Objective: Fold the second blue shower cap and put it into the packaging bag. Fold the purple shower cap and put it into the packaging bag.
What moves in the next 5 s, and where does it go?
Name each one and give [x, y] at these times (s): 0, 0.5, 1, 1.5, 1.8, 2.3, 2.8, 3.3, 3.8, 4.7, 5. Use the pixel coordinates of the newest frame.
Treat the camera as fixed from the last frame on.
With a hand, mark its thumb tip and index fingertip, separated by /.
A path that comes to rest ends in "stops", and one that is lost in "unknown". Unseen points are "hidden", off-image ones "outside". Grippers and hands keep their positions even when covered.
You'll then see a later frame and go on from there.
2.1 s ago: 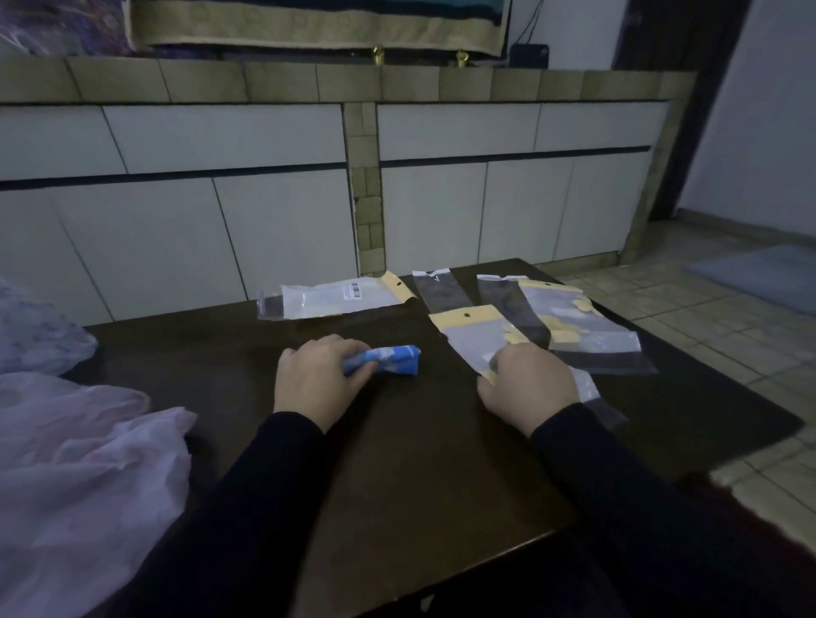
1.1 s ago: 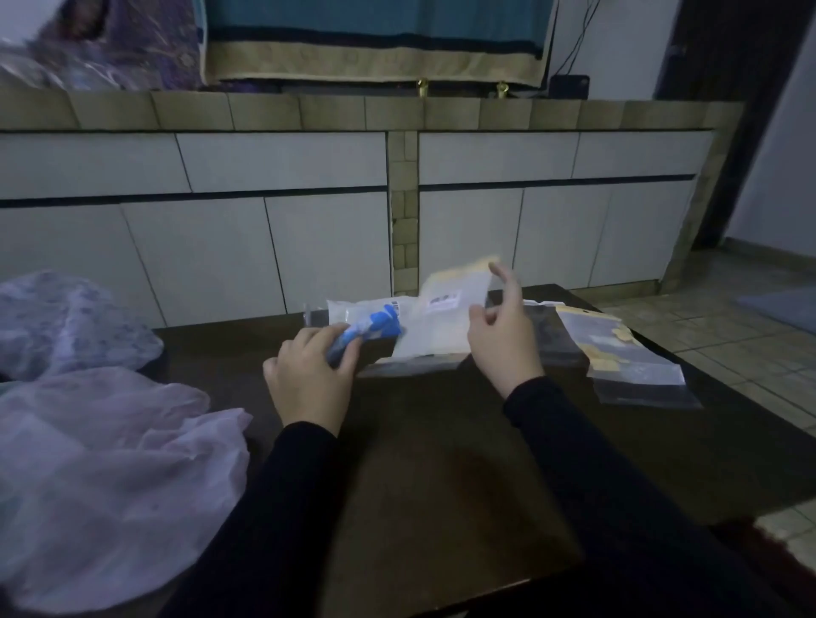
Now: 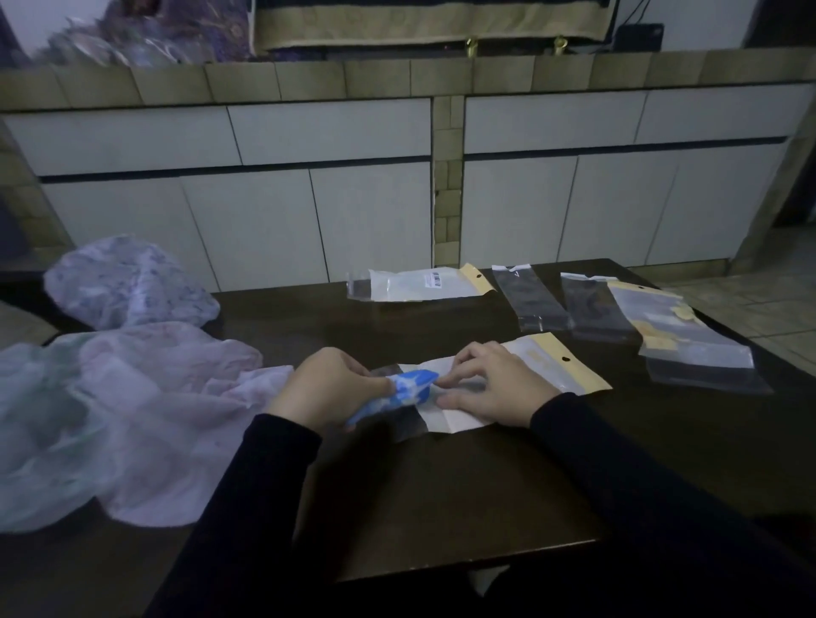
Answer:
rolled blue shower cap: [395, 392] [394, 389] [415, 382] [410, 386] [406, 401] hidden hidden hidden hidden hidden hidden
white packaging bag with yellow header: [513, 373] [497, 375] [496, 374] [504, 376] [485, 382] [482, 370] [429, 316] [410, 303] [424, 306] stops
purple patterned shower cap: [127, 285] [127, 285] [127, 285] [127, 285] [127, 285] [127, 285] [127, 285] [127, 285] [127, 285] [125, 282] [141, 232]
left hand: [398, 378]/[382, 390] [391, 376]/[374, 380] [438, 360]/[430, 356] [430, 371]/[419, 348] [408, 371]/[393, 357] [372, 362]/[375, 339] [380, 382]/[359, 362] [380, 378]/[358, 356] [321, 260]/[313, 272] [147, 299]/[140, 277] [146, 204]/[143, 197]
right hand: [433, 396]/[429, 379] [445, 366]/[439, 363] [449, 365]/[437, 353] [446, 373]/[439, 354] [478, 372]/[474, 346] [479, 363]/[485, 341] [424, 306]/[433, 289] [412, 299]/[414, 289] [323, 281]/[323, 273] [170, 296]/[169, 294] [176, 220]/[177, 221]

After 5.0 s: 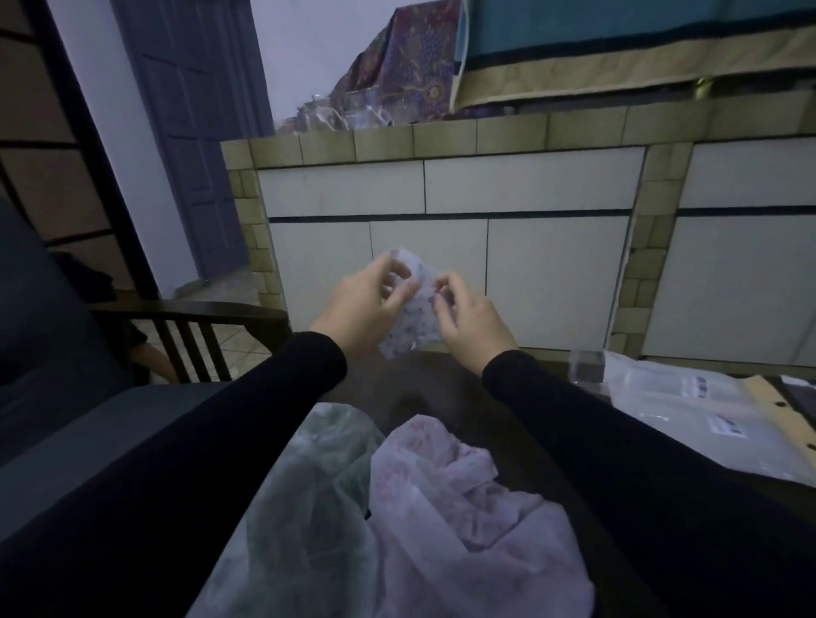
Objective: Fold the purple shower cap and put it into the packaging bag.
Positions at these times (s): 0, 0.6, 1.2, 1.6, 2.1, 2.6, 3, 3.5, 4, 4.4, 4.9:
purple patterned shower cap: [408, 308] [683, 370] outside outside outside outside outside outside outside outside outside
left hand: [420, 280]/[412, 270] [718, 312]/[629, 280] [787, 342]/[746, 377] [729, 402]/[673, 423] [774, 486]/[697, 421] [794, 516]/[756, 456] outside/[790, 564] outside outside [803, 580]/[727, 496] outside/[766, 557]
right hand: [432, 294]/[430, 293] [794, 250]/[746, 291] outside outside outside outside outside outside outside [804, 583]/[791, 502] outside

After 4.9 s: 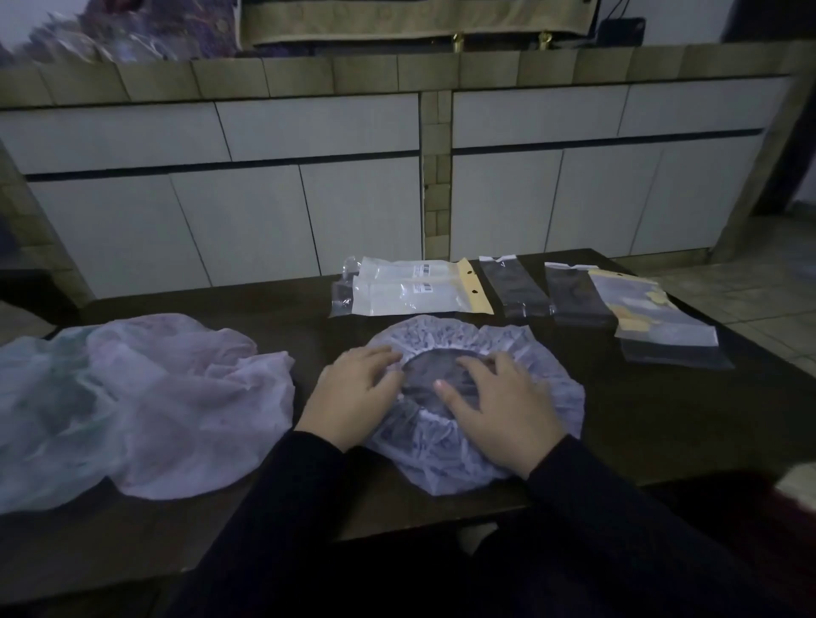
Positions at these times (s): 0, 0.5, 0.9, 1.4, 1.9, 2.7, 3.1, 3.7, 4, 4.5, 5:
purple patterned shower cap: [453, 398] [457, 398] [446, 395] [447, 386] [444, 381] [454, 377] [444, 376] [437, 378] [443, 372] [432, 376] [458, 373]
left hand: [402, 362]/[405, 346] [456, 415]/[430, 362] [444, 465]/[413, 377] [445, 420]/[409, 363] [433, 460]/[423, 421] [383, 354]/[375, 357] [392, 357]/[385, 368] [387, 337]/[391, 346] [404, 339]/[403, 350] [388, 343]/[384, 349] [450, 372]/[439, 357]
right hand: [440, 383]/[456, 357] [484, 369]/[500, 353] [474, 399]/[482, 359] [477, 397]/[477, 354] [500, 425]/[494, 415] [515, 341]/[512, 345] [471, 334]/[474, 332] [480, 316]/[480, 321] [490, 305]/[485, 313] [482, 317]/[486, 325] [475, 323]/[480, 314]

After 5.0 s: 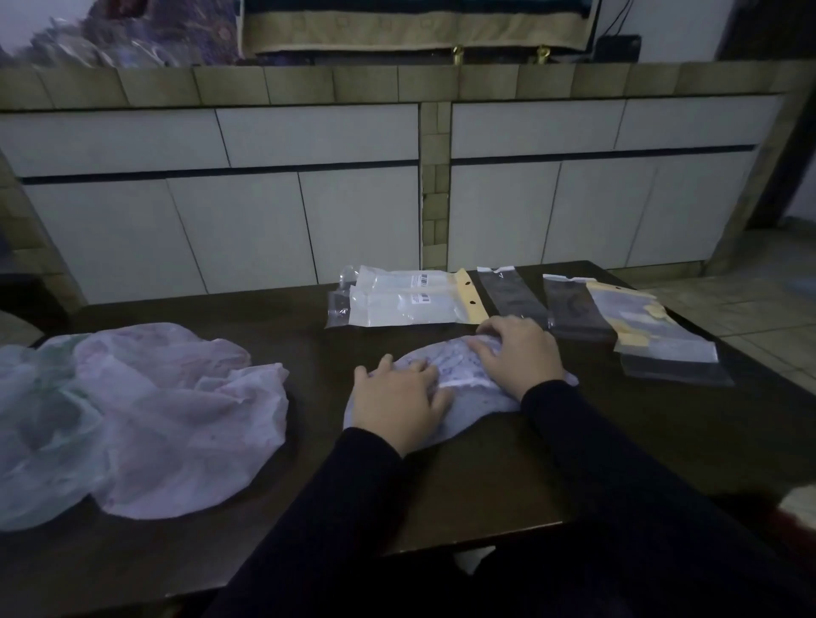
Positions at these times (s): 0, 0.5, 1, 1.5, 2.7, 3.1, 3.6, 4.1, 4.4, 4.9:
purple patterned shower cap: [456, 386] [450, 395] [440, 397] [428, 407] [408, 399] [406, 403] [407, 403] [401, 394] stops
left hand: [448, 385]/[437, 369] [447, 403]/[423, 358] [451, 407]/[397, 386] [400, 426]/[418, 412] [447, 468]/[432, 481] [430, 446]/[413, 472] [454, 491]/[440, 472] [424, 443]/[424, 453] [410, 433]/[408, 442] [404, 441]/[405, 441]
right hand: [474, 335]/[479, 326] [452, 372]/[438, 347] [463, 370]/[484, 350] [446, 377]/[441, 349] [465, 438]/[468, 450] [452, 441]/[473, 452] [457, 482]/[454, 450] [452, 438]/[458, 434] [443, 415]/[451, 424] [437, 422]/[434, 417]

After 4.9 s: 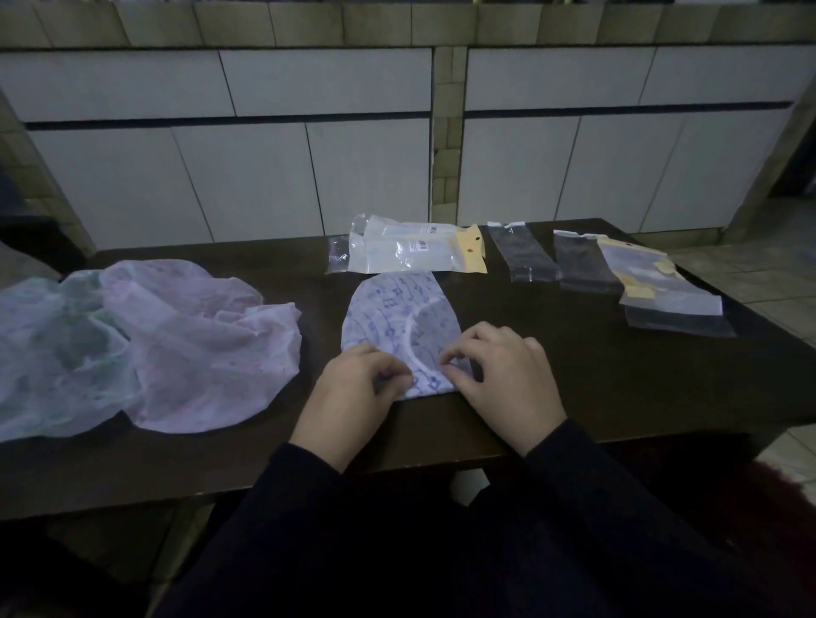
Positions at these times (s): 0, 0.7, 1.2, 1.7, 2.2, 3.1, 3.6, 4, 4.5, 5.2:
purple patterned shower cap: [403, 331] [400, 328] [401, 324] [403, 324] [409, 325] [422, 332] [424, 332] [427, 331] stops
left hand: [411, 376]/[411, 376] [399, 373]/[404, 374] [390, 349]/[389, 353] [402, 369]/[395, 354] [388, 355]/[385, 369] [404, 377]/[407, 348] [396, 358]/[401, 363] [399, 341]/[393, 344] [412, 360]/[418, 339] [410, 340]/[410, 345]
right hand: [442, 359]/[440, 355] [440, 362]/[444, 368] [430, 336]/[442, 351] [424, 361]/[433, 351] [443, 342]/[445, 351] [436, 372]/[440, 341] [448, 354]/[450, 354] [450, 333]/[452, 336] [439, 351]/[429, 336] [440, 347]/[440, 340]

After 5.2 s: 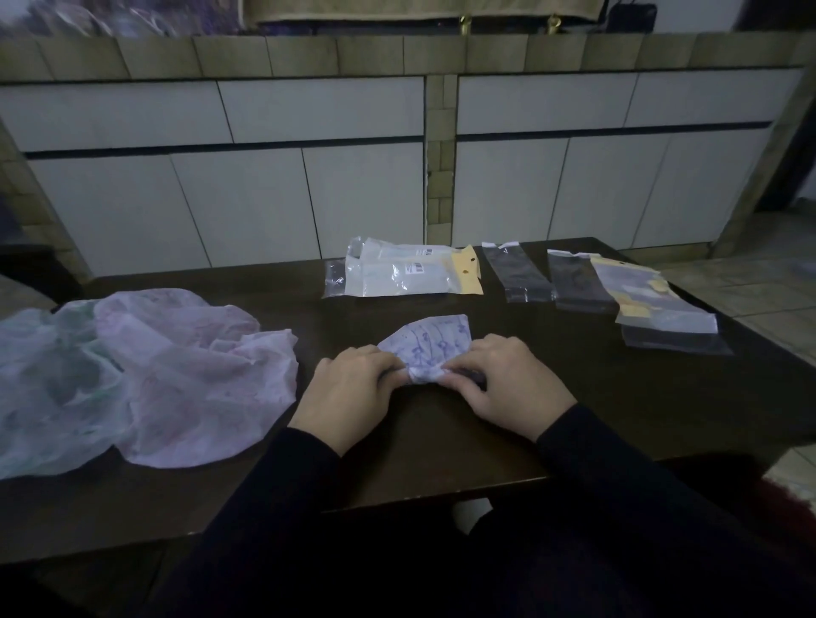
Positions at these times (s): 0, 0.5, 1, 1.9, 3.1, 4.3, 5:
purple patterned shower cap: [427, 349] [428, 348] [426, 347] [426, 350] [431, 349] [435, 335] [459, 282]
left hand: [408, 365]/[408, 369] [400, 346]/[400, 346] [412, 365]/[410, 346] [392, 343]/[398, 345] [409, 335]/[408, 333] [440, 336]/[436, 320] [449, 289]/[448, 278]
right hand: [438, 372]/[438, 363] [438, 348]/[443, 346] [436, 363]/[435, 339] [449, 339]/[441, 337] [447, 327]/[444, 331] [442, 331]/[436, 318] [506, 284]/[496, 275]

